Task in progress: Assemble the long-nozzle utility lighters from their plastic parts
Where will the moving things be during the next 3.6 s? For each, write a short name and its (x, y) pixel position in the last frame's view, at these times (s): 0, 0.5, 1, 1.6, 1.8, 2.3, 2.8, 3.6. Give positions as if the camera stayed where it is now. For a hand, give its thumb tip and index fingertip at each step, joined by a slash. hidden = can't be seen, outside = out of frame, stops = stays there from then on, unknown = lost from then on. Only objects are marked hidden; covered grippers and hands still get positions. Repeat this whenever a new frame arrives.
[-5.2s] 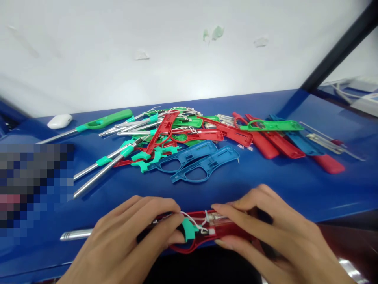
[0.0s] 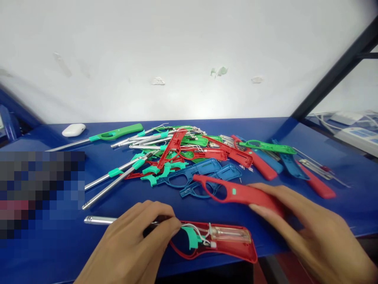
red long-nozzle lighter body: (189, 237) (188, 246) (189, 239) (189, 246) (189, 249) (186, 225) (183, 238) (181, 237)
red lighter cover shell: (239, 193) (219, 201) (190, 211) (186, 226) (186, 226) (178, 249) (219, 226) (207, 236)
left hand: (159, 225)/(182, 224) (149, 234)/(176, 229) (165, 224)/(180, 223) (149, 237)/(175, 232) (152, 235)/(175, 233) (170, 241)/(185, 220) (128, 230)/(141, 204) (147, 228)/(170, 220)

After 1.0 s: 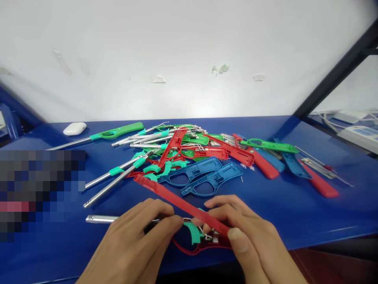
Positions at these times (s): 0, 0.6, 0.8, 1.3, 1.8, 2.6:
red long-nozzle lighter body: (189, 237) (189, 244) (189, 247) (187, 223) (184, 236) (181, 236)
red lighter cover shell: (190, 210) (186, 224) (186, 225) (178, 247) (219, 224) (208, 234)
left hand: (165, 222)/(180, 221) (149, 235)/(175, 231) (152, 233)/(175, 231) (171, 239)/(186, 218) (128, 228)/(142, 203) (147, 227)/(170, 218)
right hand: (222, 227)/(200, 226) (221, 246)/(198, 223) (216, 242)/(198, 223) (202, 259)/(198, 227) (239, 239)/(235, 210) (230, 244)/(223, 213)

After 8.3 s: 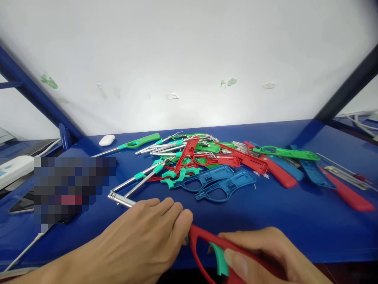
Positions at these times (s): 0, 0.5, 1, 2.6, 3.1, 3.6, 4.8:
red long-nozzle lighter body: (204, 246) (198, 245) (200, 231) (212, 210) (206, 217) (201, 223) (201, 226)
red lighter cover shell: (230, 255) (215, 258) (223, 239) (231, 226) (224, 225) (218, 225) hidden
small silver screw: (255, 187) (255, 187) (255, 187) (255, 187) (255, 187) (251, 182) (233, 221)
left hand: (169, 228)/(178, 238) (146, 253)/(169, 254) (170, 216)/(191, 214) unknown

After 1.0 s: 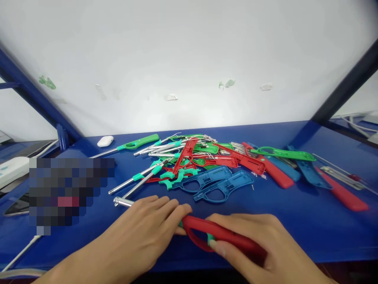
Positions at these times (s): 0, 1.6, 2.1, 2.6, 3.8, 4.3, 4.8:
red long-nozzle lighter body: (198, 231) (210, 211) (205, 217) (199, 223) (200, 227) stops
red lighter cover shell: (221, 239) (229, 226) (222, 226) (216, 226) hidden hidden hidden
small silver screw: (253, 188) (253, 188) (253, 188) (250, 183) (231, 221) (235, 219) (234, 225)
right hand: (218, 239)/(204, 228) (223, 240)/(210, 187) (270, 185)/(264, 187) (253, 180)/(254, 186) (233, 219)/(227, 221) (239, 218)/(232, 220) (241, 224)/(228, 223)

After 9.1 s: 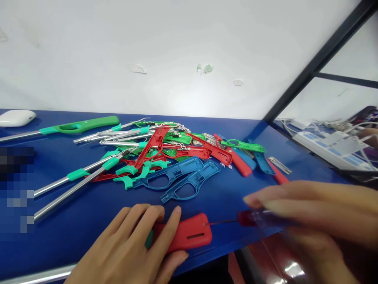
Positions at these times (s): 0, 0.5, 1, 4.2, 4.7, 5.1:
red long-nozzle lighter body: hidden (160, 239) (160, 240) (154, 246) (151, 252) (138, 180)

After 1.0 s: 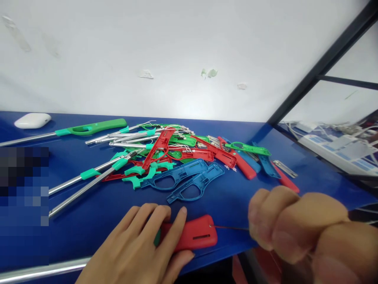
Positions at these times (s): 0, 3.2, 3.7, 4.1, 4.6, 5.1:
red long-nozzle lighter body: (168, 237) (164, 242) (161, 248) (153, 179) (95, 110) (94, 103)
screwdriver with red and blue handle: (251, 230) hidden hidden hidden (246, 188) (245, 187)
left hand: (175, 250)/(184, 213) (184, 252)/(184, 215) (181, 252)/(184, 215) (161, 176)/(163, 154) (127, 117)/(121, 106) (147, 168)/(139, 155)

